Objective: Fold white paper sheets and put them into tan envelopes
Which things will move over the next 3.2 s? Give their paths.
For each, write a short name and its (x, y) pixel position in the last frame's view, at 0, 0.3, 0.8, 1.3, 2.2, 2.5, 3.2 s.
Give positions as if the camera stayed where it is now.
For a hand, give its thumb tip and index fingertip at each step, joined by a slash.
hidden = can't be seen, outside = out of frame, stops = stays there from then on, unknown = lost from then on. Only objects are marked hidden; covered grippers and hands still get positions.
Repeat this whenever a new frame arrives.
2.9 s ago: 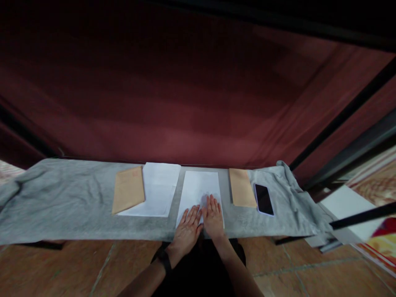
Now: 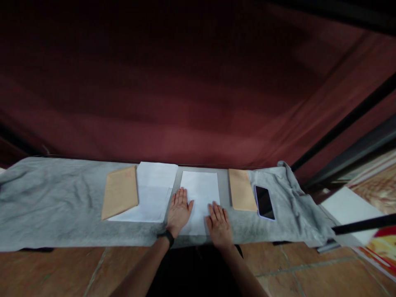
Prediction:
left hand: (192, 202)/(186, 190) (196, 209)/(193, 196) (199, 240)/(203, 223) (191, 240)/(193, 223) (183, 235)/(188, 225) (193, 233)/(196, 220) (197, 236)/(200, 218)
right hand: (208, 218)/(209, 206) (213, 222)/(216, 209) (213, 224)/(216, 210) (215, 227)/(216, 212) (209, 236)/(209, 219) (210, 228)/(209, 214) (211, 228)/(211, 214)

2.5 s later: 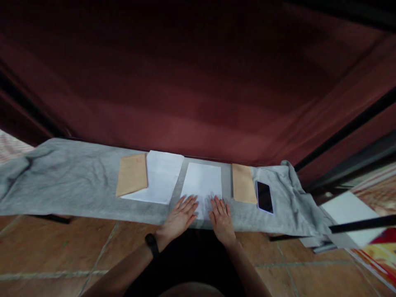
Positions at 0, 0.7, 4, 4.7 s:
left hand: (196, 216)/(198, 206) (199, 219)/(202, 204) (197, 242)/(197, 240) (201, 213)/(199, 196)
right hand: (211, 214)/(211, 201) (212, 214)/(213, 202) (201, 207)/(203, 196) (208, 207)/(209, 196)

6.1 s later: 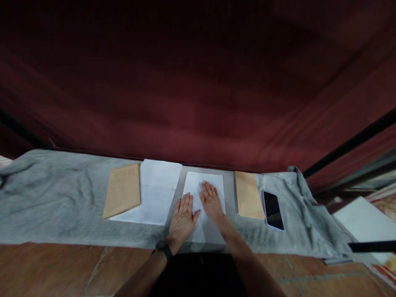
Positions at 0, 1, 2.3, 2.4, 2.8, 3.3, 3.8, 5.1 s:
left hand: (198, 211)/(192, 197) (199, 212)/(194, 198) (219, 209)/(217, 196) (217, 203)/(215, 191) (204, 189)/(199, 179) (217, 189)/(217, 180) (201, 218)/(202, 204) (195, 244)/(202, 228)
right hand: (202, 195)/(202, 185) (207, 221)/(208, 208) (217, 230)/(218, 215) (216, 230)/(219, 215) (216, 229)/(219, 215) (216, 229)/(219, 214) (217, 229)/(219, 214) outside/(223, 284)

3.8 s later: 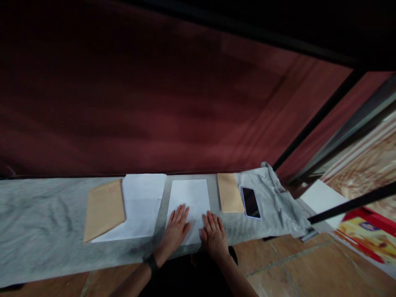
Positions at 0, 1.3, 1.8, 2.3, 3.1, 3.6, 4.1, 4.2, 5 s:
white paper sheet: (189, 210) (189, 210) (189, 210) (189, 210) (189, 210) (189, 210) (189, 210) (189, 210) (189, 220)
left hand: (188, 223)/(188, 209) (185, 249)/(190, 232) (182, 249)/(189, 232) (184, 250)/(189, 233) (185, 248)/(188, 229) (189, 230)/(192, 218) (180, 239)/(179, 221) (180, 249)/(182, 229) (163, 253)/(176, 247)
right hand: (203, 230)/(204, 216) (225, 286)/(212, 278) unknown

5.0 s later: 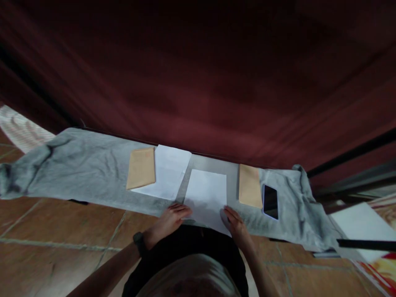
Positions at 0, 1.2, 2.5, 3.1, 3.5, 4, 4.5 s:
white paper sheet: (207, 198) (209, 188) stops
left hand: (182, 217)/(193, 216) (189, 194)/(188, 183) (202, 203)/(203, 190) (201, 203)/(203, 191) (212, 189)/(213, 179) (207, 188)/(205, 177) (206, 187)/(206, 177)
right hand: (231, 223)/(224, 211) (227, 202)/(228, 195) (220, 204)/(226, 193) (213, 189)/(215, 180) (215, 190)/(218, 181) (214, 188)/(217, 180) (212, 188)/(214, 179)

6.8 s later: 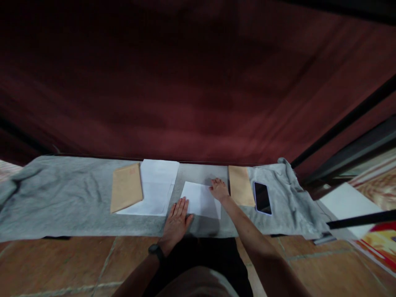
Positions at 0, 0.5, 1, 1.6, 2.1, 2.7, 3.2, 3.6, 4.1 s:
left hand: (191, 216)/(188, 202) (188, 209)/(189, 196) (186, 221)/(198, 206) (202, 220)/(205, 206) (194, 216)/(194, 201) (200, 200)/(201, 189) (210, 200)/(212, 190) (207, 193)/(208, 184) (191, 194)/(189, 185)
right hand: (212, 188)/(210, 183) (218, 199)/(217, 202) (216, 206)/(217, 208) (209, 213)/(208, 202) (212, 218)/(215, 205) stops

